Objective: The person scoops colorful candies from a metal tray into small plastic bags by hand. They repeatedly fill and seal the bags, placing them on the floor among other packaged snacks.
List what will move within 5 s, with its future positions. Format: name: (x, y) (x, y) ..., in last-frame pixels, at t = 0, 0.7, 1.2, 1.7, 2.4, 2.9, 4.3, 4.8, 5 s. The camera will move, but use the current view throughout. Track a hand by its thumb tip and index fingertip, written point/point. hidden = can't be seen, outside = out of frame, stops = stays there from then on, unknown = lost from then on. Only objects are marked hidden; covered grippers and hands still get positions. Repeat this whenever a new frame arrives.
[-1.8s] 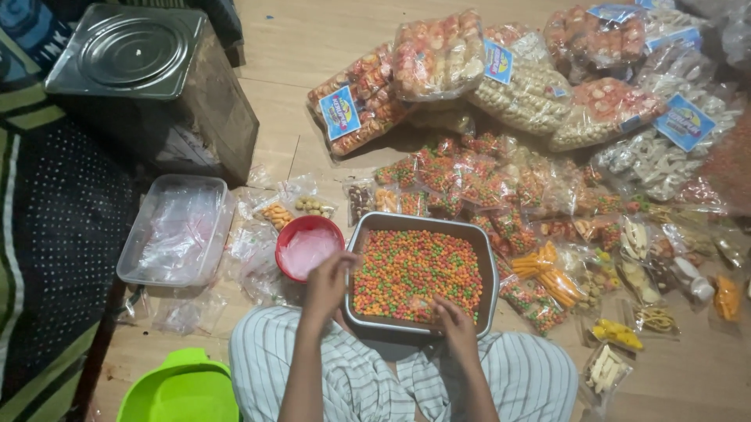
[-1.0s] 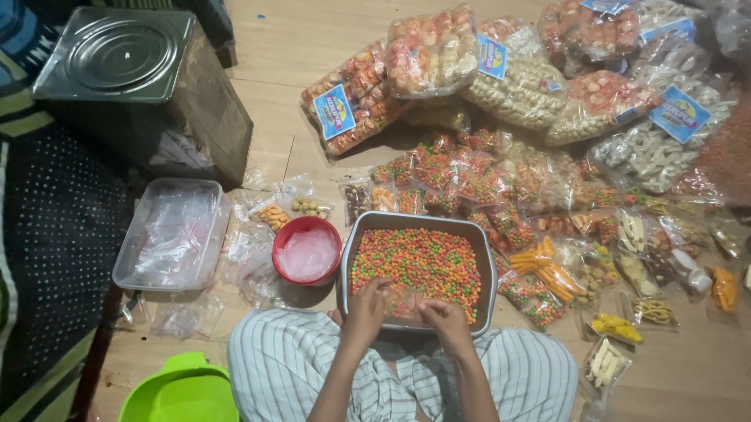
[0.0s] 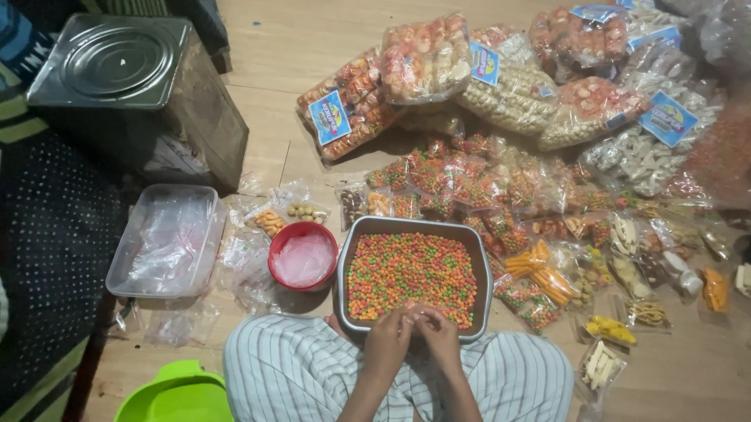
small clear plastic candy bag: (417, 312) (407, 315) (406, 318) (413, 328) (373, 298) (368, 295) (359, 284) (399, 302) (417, 303)
left hand: (406, 318)/(410, 311) (388, 304)/(392, 304) (388, 304)/(393, 303) (412, 348)/(417, 314) (391, 315)/(374, 282) (383, 310)/(364, 279) (374, 289)/(352, 263) (377, 309)/(369, 278) (408, 315)/(400, 283)
right hand: (415, 316)/(413, 309) (424, 322)/(428, 312) (419, 333)/(422, 309) (408, 342)/(414, 318) (437, 311)/(436, 318) (419, 313)/(420, 316) (421, 307)/(416, 302) (425, 302)/(421, 294) (432, 301)/(426, 292)

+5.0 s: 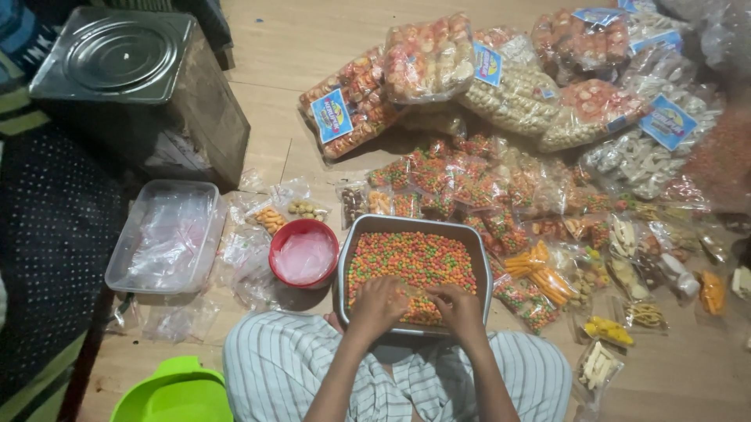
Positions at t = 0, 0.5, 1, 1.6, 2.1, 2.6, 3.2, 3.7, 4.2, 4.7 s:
small clear plastic candy bag: (418, 300) (379, 285) (360, 287) (421, 297) (371, 284) (392, 300) (413, 289) (369, 289) (424, 298) (379, 288)
left hand: (409, 311)/(401, 280) (397, 292)/(376, 267) (367, 294)/(356, 270) (417, 305)/(411, 275) (385, 289)/(365, 262) (378, 300)/(373, 276) (400, 294)/(379, 267) (379, 289)/(359, 263) (409, 308)/(406, 276) (385, 278)/(375, 262)
right hand: (433, 298)/(427, 289) (441, 297)/(438, 293) (421, 299)/(416, 298) (442, 293)/(436, 284) (416, 303)/(414, 306) (421, 300)/(415, 297) (444, 284)/(438, 277) (408, 305)/(399, 306) (446, 290)/(436, 283) (431, 295)/(427, 291)

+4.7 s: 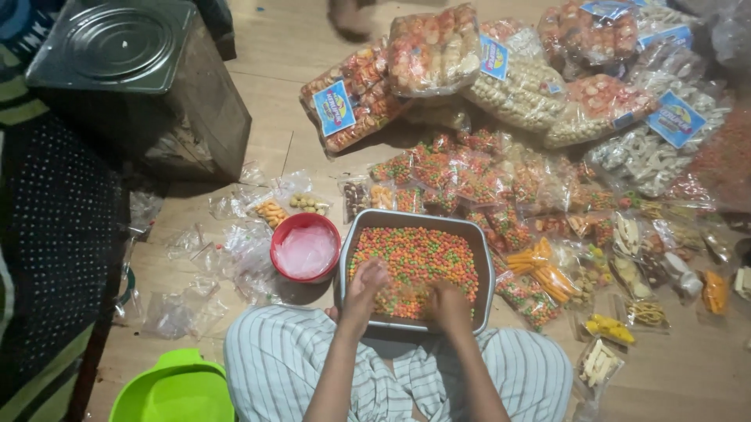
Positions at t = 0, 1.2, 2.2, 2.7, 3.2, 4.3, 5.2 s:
small clear plastic candy bag: (381, 285) (425, 295) (392, 297) (422, 292) (367, 285) (428, 288) (382, 291)
left hand: (387, 275)/(378, 259) (419, 303)/(405, 278) (378, 293)/(372, 274) (405, 296)/(402, 278) (377, 275)/(366, 263) (412, 291)/(409, 276) (377, 280)/(370, 263)
right hand: (433, 293)/(429, 289) (447, 288)/(438, 281) (429, 300)/(418, 297) (447, 287)/(437, 279) (416, 304)/(410, 304) (456, 284)/(448, 276) (413, 303)/(406, 301)

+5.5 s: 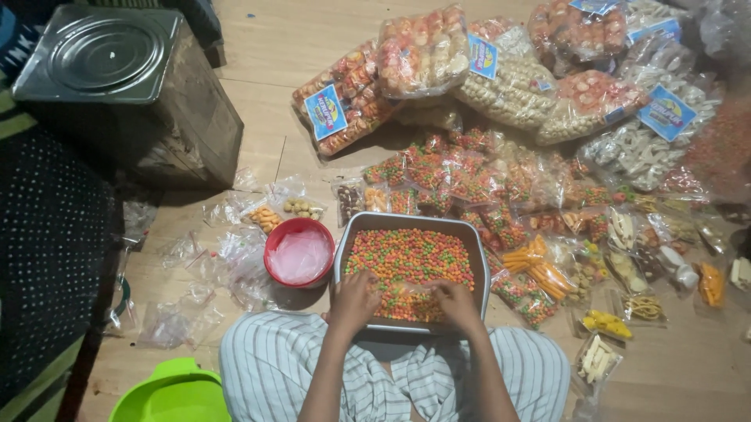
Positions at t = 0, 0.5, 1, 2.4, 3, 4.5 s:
small clear plastic candy bag: (407, 298) (418, 292) (367, 291) (402, 295) (361, 292) (377, 297)
left hand: (379, 297)/(378, 280) (404, 297)/(402, 283) (365, 276)/(361, 264) (381, 283)/(370, 271) (369, 286)/(362, 273) (381, 292)/(380, 281)
right hand: (432, 290)/(423, 284) (441, 282)/(432, 272) (408, 306)/(400, 307) (431, 287)/(423, 281) (398, 309)/(390, 311) (419, 309)/(416, 312)

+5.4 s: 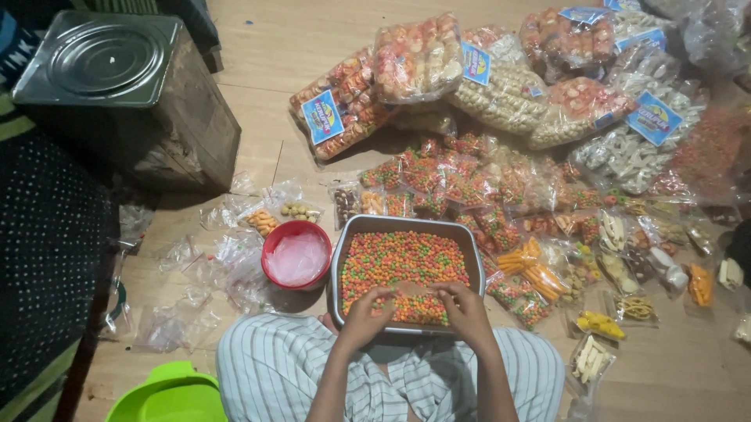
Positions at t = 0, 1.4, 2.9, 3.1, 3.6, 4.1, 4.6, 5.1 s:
small clear plastic candy bag: (414, 301) (407, 314) (405, 319) (404, 319) (401, 314) (431, 303) (425, 299) hidden
left hand: (393, 306)/(395, 297) (397, 304)/(397, 304) (406, 308)/(407, 308) (403, 309)/(404, 309) (386, 302)/(390, 304) (355, 290)/(358, 292) (343, 286)/(340, 279) (290, 257)/(290, 249)
right hand: (440, 291)/(428, 288) (419, 299)/(416, 296) (409, 307)/(408, 313) (408, 308)/(406, 313) (415, 312)/(411, 315) (452, 293)/(450, 294) (431, 279)/(436, 267) (418, 305)/(418, 296)

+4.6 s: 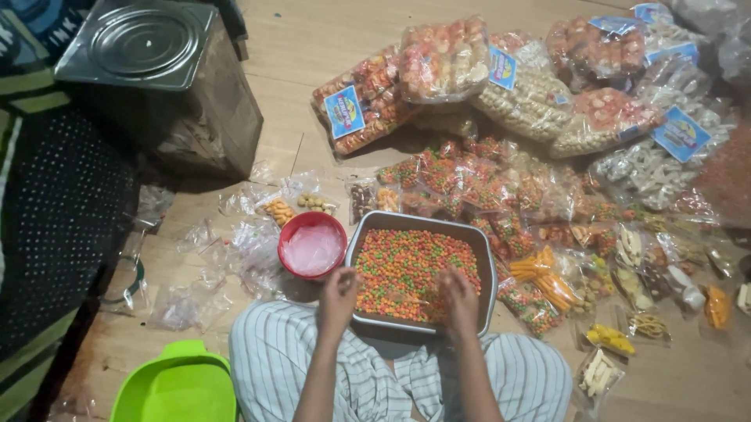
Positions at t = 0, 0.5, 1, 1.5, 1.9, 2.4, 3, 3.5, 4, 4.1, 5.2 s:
small clear plastic candy bag: hidden (312, 243) (400, 309) (403, 318) (411, 317) (416, 319) (412, 319) (407, 317) (414, 326) (413, 325) (387, 295)
left hand: (359, 279)/(356, 272) (307, 247)/(307, 239) (388, 296)/(398, 290) (388, 311)/(392, 295) (418, 316)/(412, 302) (408, 313)/(411, 309) (397, 301)/(394, 295) (409, 323)/(398, 287) (414, 346)/(420, 312) (410, 337)/(413, 307) (375, 305)/(366, 277)
right hand: (447, 278)/(452, 267) (431, 303)/(431, 295) (418, 301)/(414, 288) (416, 324)/(414, 318) (416, 319)/(415, 319) (427, 317)/(427, 322) (430, 326)/(427, 314) (414, 334)/(419, 313) (413, 327)/(415, 317) (427, 312)/(426, 312) (414, 312)/(416, 302)

